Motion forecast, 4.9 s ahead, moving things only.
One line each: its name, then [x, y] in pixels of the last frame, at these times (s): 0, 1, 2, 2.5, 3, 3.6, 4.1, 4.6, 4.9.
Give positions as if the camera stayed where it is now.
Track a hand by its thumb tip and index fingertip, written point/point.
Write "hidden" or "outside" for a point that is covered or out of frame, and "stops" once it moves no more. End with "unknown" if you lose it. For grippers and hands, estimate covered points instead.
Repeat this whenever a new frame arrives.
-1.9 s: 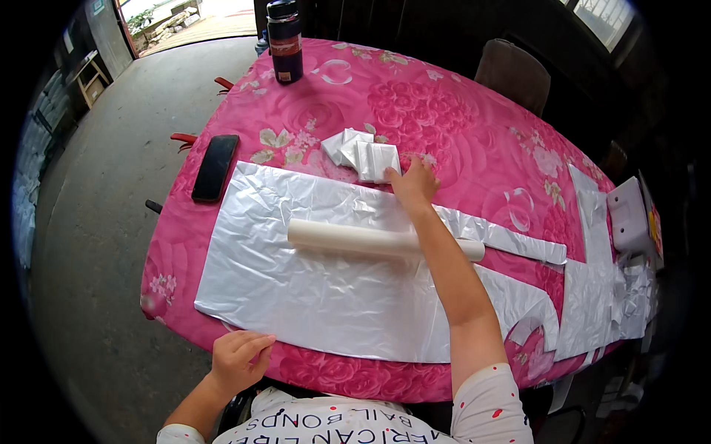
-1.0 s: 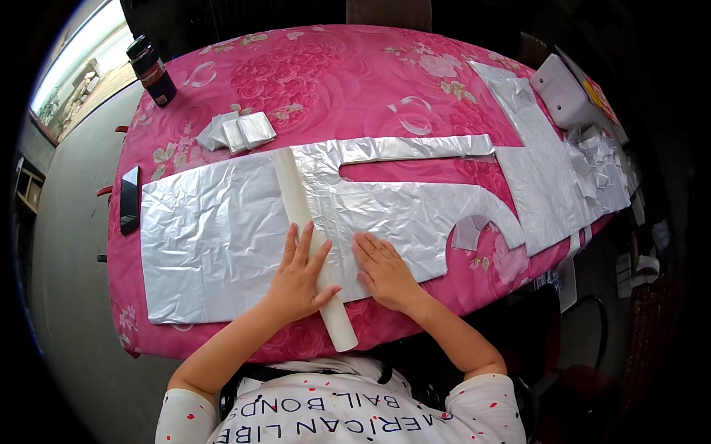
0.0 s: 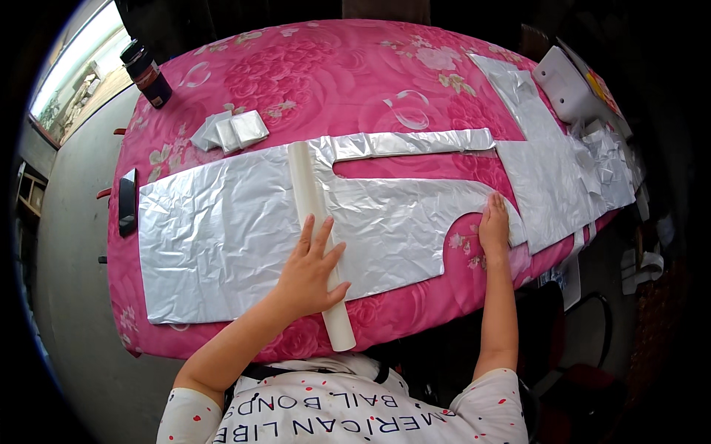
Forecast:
thin translucent plastic apron: [317, 222] [293, 237] [299, 237] [298, 235] [280, 238] [268, 239] [268, 236] stops
left hand: [345, 284]/[342, 247] [290, 278]/[303, 274] [308, 299]/[300, 303] [294, 282]/[286, 286] [253, 291]/[253, 286] [242, 265]/[242, 242] unknown
right hand: [486, 206]/[491, 193] outside [299, 325]/[303, 297] [476, 227]/[475, 224] [335, 341]/[366, 333] [349, 341]/[370, 334] [345, 329]/[369, 321] [360, 139]/[349, 138] [456, 87]/[442, 76]

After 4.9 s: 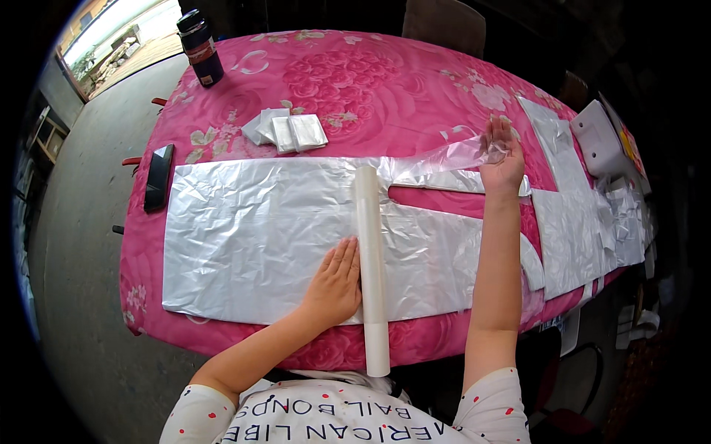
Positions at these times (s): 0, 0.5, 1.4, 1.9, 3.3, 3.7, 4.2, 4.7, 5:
white plastic pipe: [372, 270] [372, 270] [364, 272] [223, 275] [232, 260] [262, 264] [263, 318] [270, 325] [275, 329]
thin translucent plastic apron: [300, 238] [290, 231] [292, 247] [220, 247] [235, 231] [268, 231] [270, 291] [275, 303] [311, 272]
right hand: [514, 135]/[503, 122] [198, 222]/[205, 194] [378, 304]/[372, 268] [222, 364]/[198, 335] [213, 258]/[218, 234] [238, 279]/[249, 259] [329, 201]/[328, 196] [306, 240]/[309, 245] [357, 198]/[360, 203]

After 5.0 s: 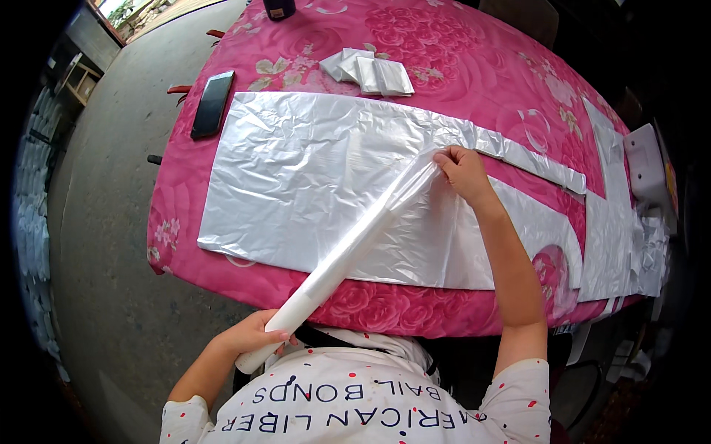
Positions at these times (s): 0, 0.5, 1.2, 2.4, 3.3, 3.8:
white plastic pipe: [324, 281] [361, 300] [377, 227] [407, 152] stops
thin translucent plastic apron: [372, 225] [407, 209] [384, 201] [388, 216] [390, 231] [394, 203]
left hand: [290, 337]/[297, 324] [288, 317]/[300, 286] [371, 322]/[389, 273] [355, 329]/[376, 307] [368, 325]/[383, 240] [390, 267]/[388, 216]
right hand: [435, 156]/[435, 163] [461, 143]/[461, 147] [408, 205]/[408, 181] [430, 184]/[419, 155] [402, 265]/[394, 249] [404, 226]/[404, 236]

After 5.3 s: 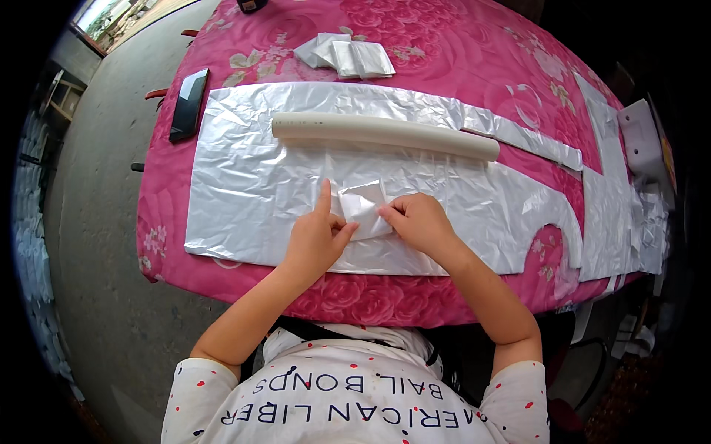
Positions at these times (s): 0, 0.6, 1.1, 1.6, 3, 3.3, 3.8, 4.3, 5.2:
white plastic pipe: [388, 132] [388, 132] [388, 132] [388, 132] [382, 134] [395, 173] [429, 226] [439, 225] [434, 218]
thin translucent plastic apron: [364, 210] [363, 214] [354, 217] [329, 227] [398, 60] stops
thin translucent plastic apron: [355, 172] [355, 172] [355, 172] [355, 172] [355, 172] [355, 172] [355, 172] [537, 212] [345, 175]
left hand: [350, 226]/[326, 183] [393, 244]/[371, 188] [395, 250]/[365, 181] [284, 316]/[294, 314] [307, 314]/[310, 305] [367, 283]/[376, 252] [426, 275]/[431, 213] [436, 259]/[446, 205] [241, 179]/[243, 171]
right hand: [383, 209]/[388, 215] [382, 203]/[388, 220] [405, 227]/[413, 220] [297, 250]/[302, 208] [408, 136]/[405, 109] [442, 218]/[440, 183] [501, 216]/[509, 191] [563, 223]/[569, 226] [414, 316]/[429, 311]

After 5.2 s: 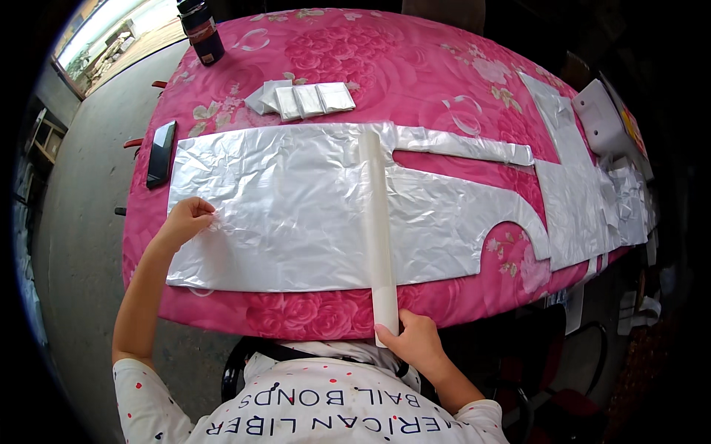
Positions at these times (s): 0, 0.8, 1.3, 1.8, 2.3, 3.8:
white plastic pipe: [379, 234] [381, 243] [383, 243] [383, 243] [383, 243] [213, 240]
thin translucent plastic apron: [306, 209] [301, 209] [306, 210] [296, 212] [299, 206] [246, 209]
left hand: [210, 217]/[212, 210] [366, 246]/[365, 209] [368, 249]/[367, 210] [368, 250]/[368, 210] [359, 229]/[355, 192] [208, 314]/[198, 294]
right hand: [375, 328]/[393, 323] [386, 238]/[389, 248] [465, 121]/[454, 115] [238, 147]/[242, 154] [237, 274]/[225, 243] [206, 246]/[192, 222]

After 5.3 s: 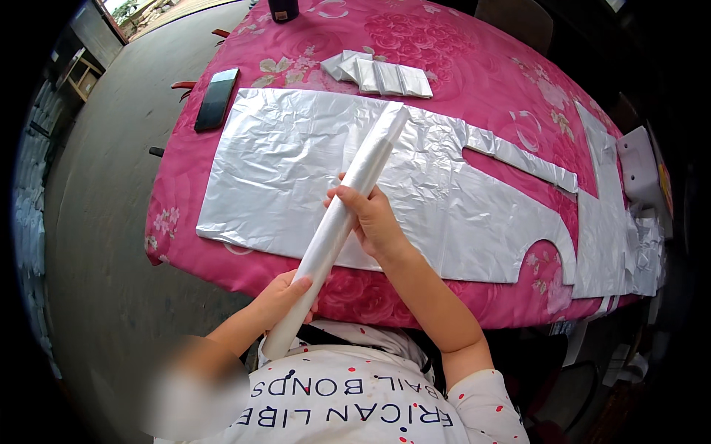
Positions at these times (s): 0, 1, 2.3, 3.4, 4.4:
white plastic pipe: [330, 236] [319, 297] [393, 219] [403, 136] [404, 138]
thin translucent plastic apron: [348, 200] [428, 209] [382, 187] [375, 202] [382, 189]
left hand: [309, 276]/[319, 286] [288, 342]/[287, 327] [383, 309]/[382, 252] [334, 290]/[369, 271] [365, 214]/[364, 185]
right hand: [341, 188]/[341, 180] [491, 154]/[495, 160] [394, 233]/[387, 201] [406, 158]/[393, 133] [392, 213]/[395, 218]

